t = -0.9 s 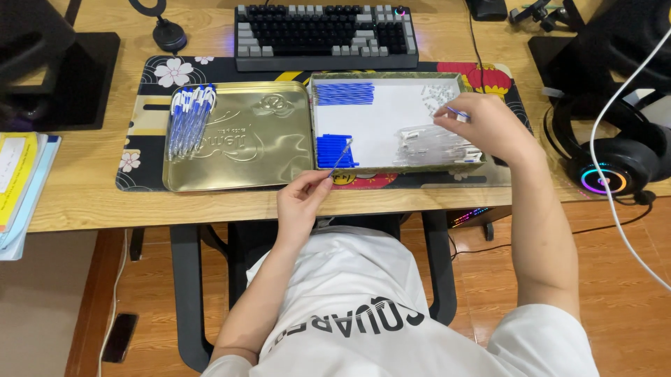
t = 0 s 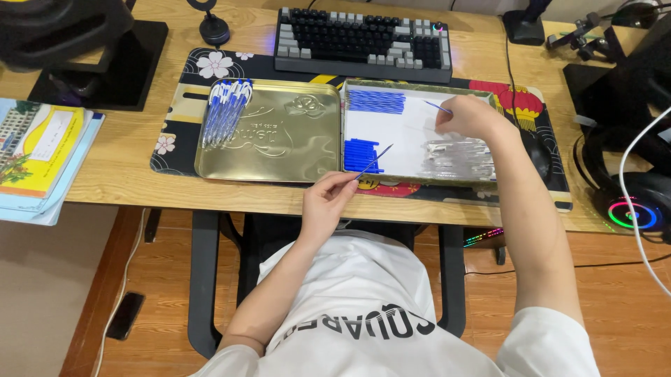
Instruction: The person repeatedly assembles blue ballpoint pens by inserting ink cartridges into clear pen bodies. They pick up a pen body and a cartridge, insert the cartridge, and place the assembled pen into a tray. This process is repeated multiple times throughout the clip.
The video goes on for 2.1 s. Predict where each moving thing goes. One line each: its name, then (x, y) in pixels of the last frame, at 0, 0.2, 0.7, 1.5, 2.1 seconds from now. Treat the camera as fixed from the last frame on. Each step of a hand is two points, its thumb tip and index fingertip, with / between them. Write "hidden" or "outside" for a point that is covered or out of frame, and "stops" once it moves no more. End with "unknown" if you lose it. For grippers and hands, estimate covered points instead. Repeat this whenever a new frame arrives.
blue ink cartridge: (374, 161) (373, 161) (361, 155) (363, 169) (365, 171)
blue ink cartridge: (440, 108) (440, 105) (451, 91) (381, 117) (374, 110)
right hand: (440, 133)/(440, 128) (437, 131)/(436, 124) (436, 106)/(437, 100) (382, 122)/(383, 118) (377, 115)/(383, 111)

